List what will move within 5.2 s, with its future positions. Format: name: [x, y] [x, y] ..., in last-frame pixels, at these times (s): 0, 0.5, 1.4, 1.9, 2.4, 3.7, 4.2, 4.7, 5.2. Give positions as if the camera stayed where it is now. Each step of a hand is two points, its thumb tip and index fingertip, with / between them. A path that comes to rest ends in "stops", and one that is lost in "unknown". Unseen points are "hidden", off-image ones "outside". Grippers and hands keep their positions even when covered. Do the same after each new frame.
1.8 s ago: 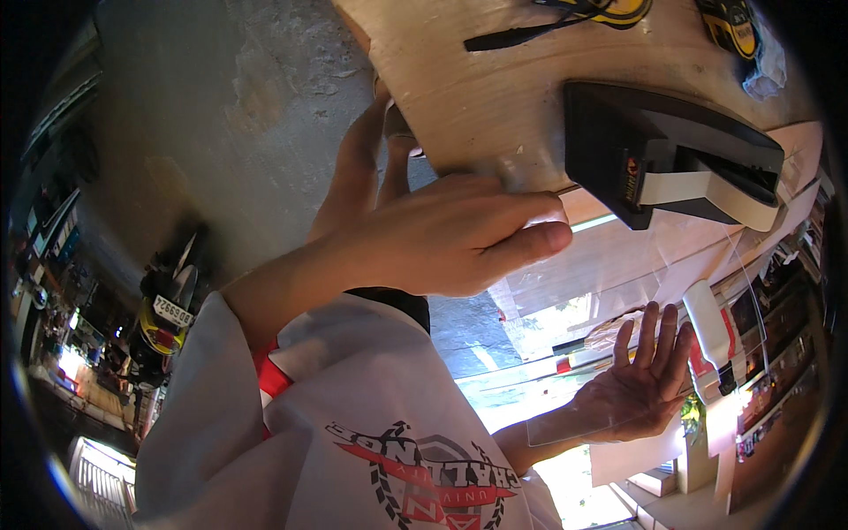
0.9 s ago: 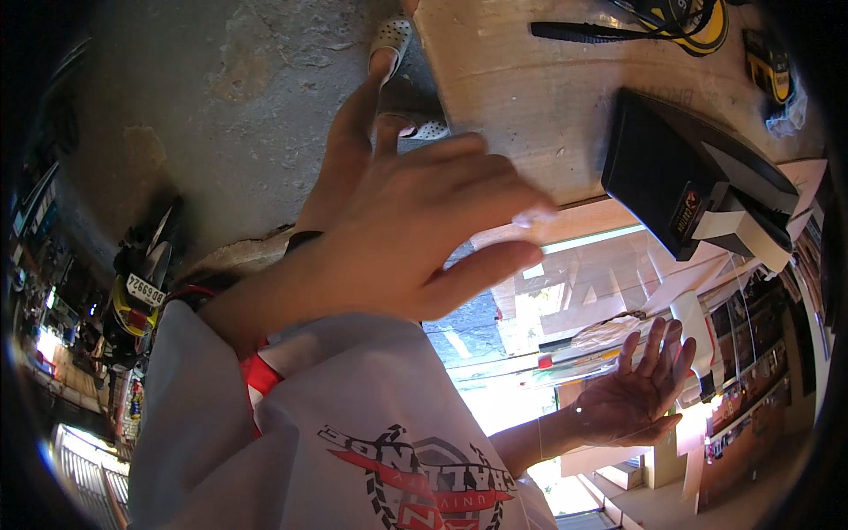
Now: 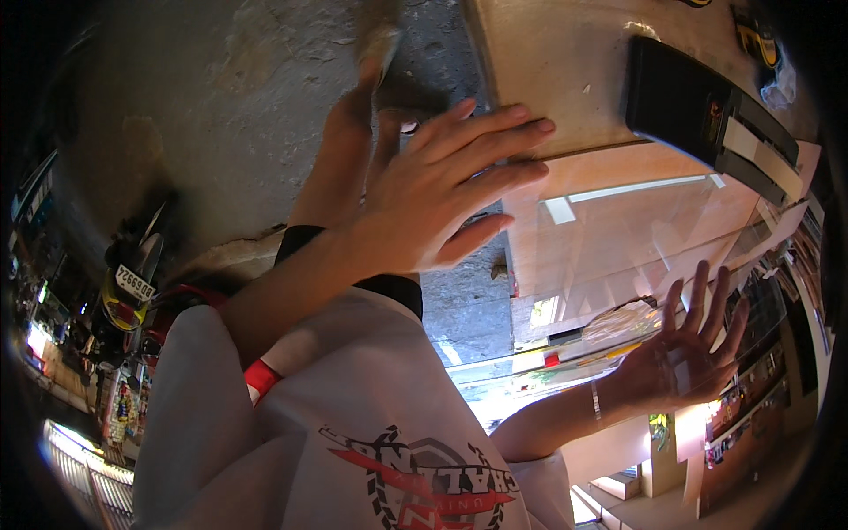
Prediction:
black tape dispenser: [713, 122] [713, 122] [713, 122] [713, 122] [728, 128] [702, 166] [702, 187] stops
clear glass sheet: [662, 278] [666, 282] [686, 217] [691, 230] [691, 237] [686, 248] [680, 257] [664, 249] [646, 204]
left hand: [501, 218]/[538, 179] [626, 272]/[646, 236] [627, 271]/[660, 220] [641, 179]/[659, 100] [659, 151]/[688, 57] [576, 186]/[639, 140] [571, 216]/[636, 163] [574, 220]/[643, 167] [579, 213]/[650, 154]
right hand: [738, 367]/[741, 296] [756, 337]/[760, 274] [764, 338]/[773, 280] [745, 343]/[754, 299] [739, 338]/[749, 281] [735, 344]/[748, 280] [732, 353]/[740, 285] [727, 347]/[746, 293] [705, 347]/[715, 305]

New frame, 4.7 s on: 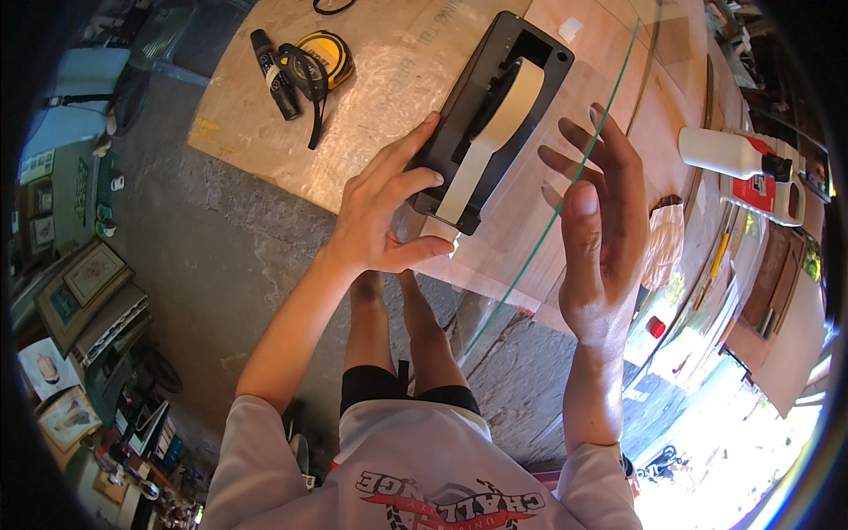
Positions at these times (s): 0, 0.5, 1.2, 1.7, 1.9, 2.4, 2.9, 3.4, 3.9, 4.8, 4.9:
black tape dispenser: [493, 122] [488, 123] [496, 124] [485, 122] [470, 114] [461, 97] [461, 97] [461, 97] [421, 94] [527, 143] [522, 143]
clear glass sheet: [550, 179] [515, 169] [515, 169] [515, 169] [525, 171] [519, 168] [469, 133] [510, 162] [599, 206] [595, 196] [598, 196]
left hand: [453, 242]/[436, 176] [449, 236]/[432, 165] [441, 224]/[411, 177] [444, 219]/[409, 174] [433, 213]/[386, 166] [425, 269]/[448, 219] [471, 167]/[479, 155] [503, 176]/[509, 171] [400, 201]/[327, 143] [481, 235]/[453, 191] [472, 237]/[453, 196]
right hand: [567, 189]/[602, 115] [607, 203]/[624, 154] [626, 277]/[635, 268] [552, 238]/[596, 187] [551, 225]/[589, 173] [552, 228]/[591, 172] [548, 229]/[589, 176] [586, 241]/[621, 190] [600, 247]/[632, 197] [585, 234]/[618, 187] [586, 236]/[617, 187]

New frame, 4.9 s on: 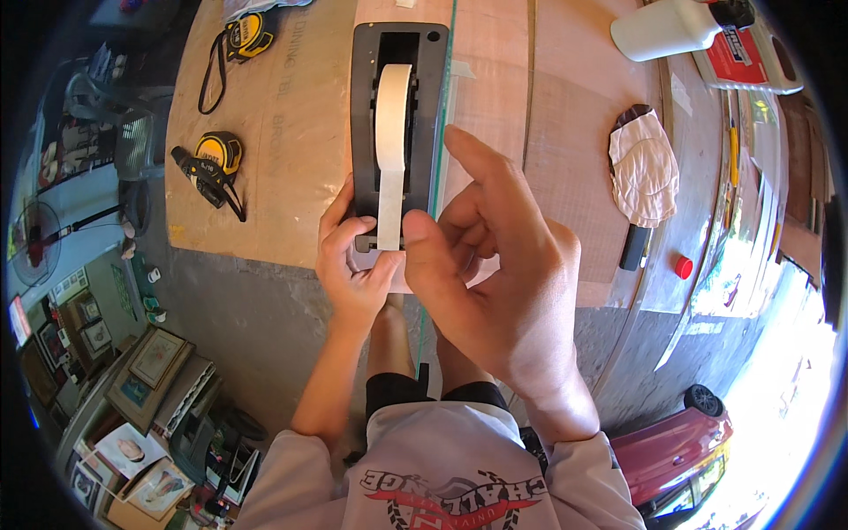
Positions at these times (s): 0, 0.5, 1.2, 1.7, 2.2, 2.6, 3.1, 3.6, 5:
clear glass sheet: [441, 166] [438, 168] [423, 179] [443, 178] [463, 179] [449, 181] [461, 192] stops
left hand: [402, 242]/[361, 214] [377, 281]/[331, 214] [445, 274]/[418, 263] [431, 269]/[422, 265] [421, 276]/[422, 265] [423, 279]/[423, 262] [436, 272]/[416, 260] [410, 332]/[394, 325] [350, 366]/[350, 362]
right hand: [424, 224]/[449, 146] [403, 250]/[458, 155] [618, 241]/[632, 230] [625, 245]/[630, 228] [623, 243]/[629, 227] [599, 246]/[619, 227] [587, 251]/[611, 228] [556, 284]/[570, 261] [443, 444]/[447, 441]

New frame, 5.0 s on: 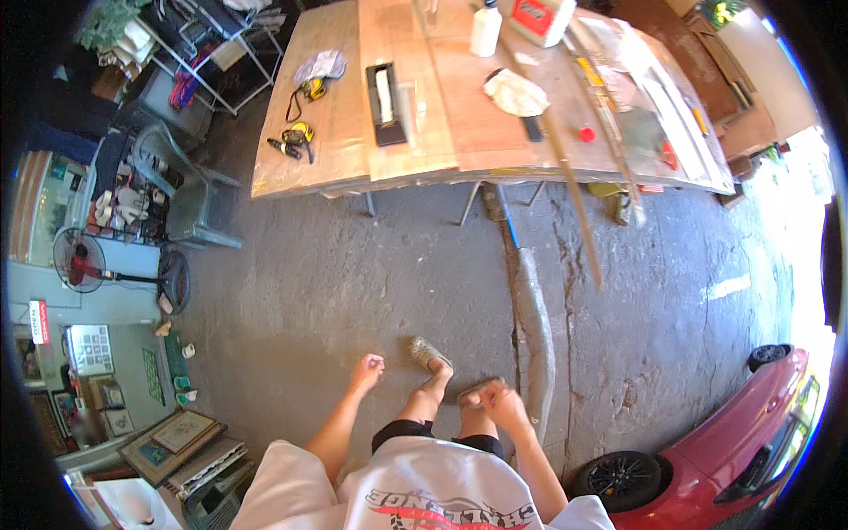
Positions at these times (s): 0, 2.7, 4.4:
left hand: [382, 362]/[381, 360] [734, 206]/[732, 206] outside

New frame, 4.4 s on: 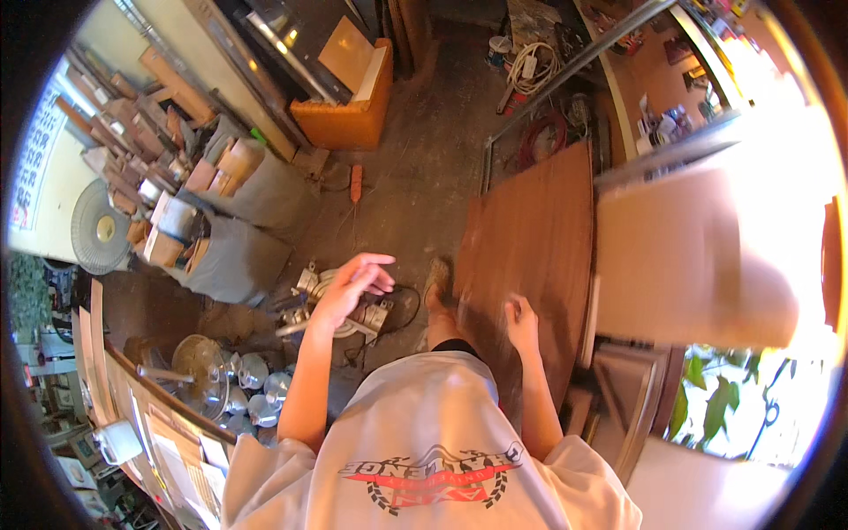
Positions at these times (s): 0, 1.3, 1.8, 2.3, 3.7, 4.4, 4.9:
left hand: [370, 273]/[383, 267] [358, 148]/[362, 157] [397, 92]/[397, 98] [427, 69]/[425, 74] [439, 87]/[436, 95] [435, 93]/[432, 100] [430, 90]/[428, 96]
right hand: [507, 304]/[512, 297] [539, 49]/[542, 46] [572, 32]/[580, 29] unknown

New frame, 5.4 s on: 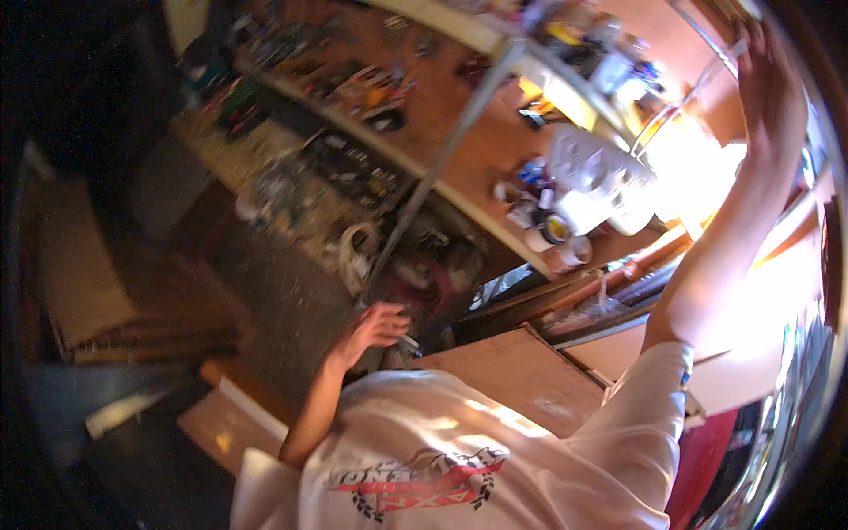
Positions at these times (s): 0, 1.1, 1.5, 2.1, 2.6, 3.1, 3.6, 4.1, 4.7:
white extension cord with plug adapter: [599, 179] [338, 400] [358, 460] [412, 487] [442, 467] [438, 466] [489, 491] [556, 467] [594, 474]
orange power strip with cord: hidden [350, 456] [350, 456] [350, 456] [350, 456] [337, 442] outside outside outside
left hand: [374, 306]/[398, 310] [317, 405]/[325, 385] [373, 474]/[364, 458] [407, 496]/[401, 487] [441, 476]/[443, 470] [439, 474]/[439, 470] [493, 501]/[494, 496] [567, 471]/[560, 468] [604, 480]/[596, 480]

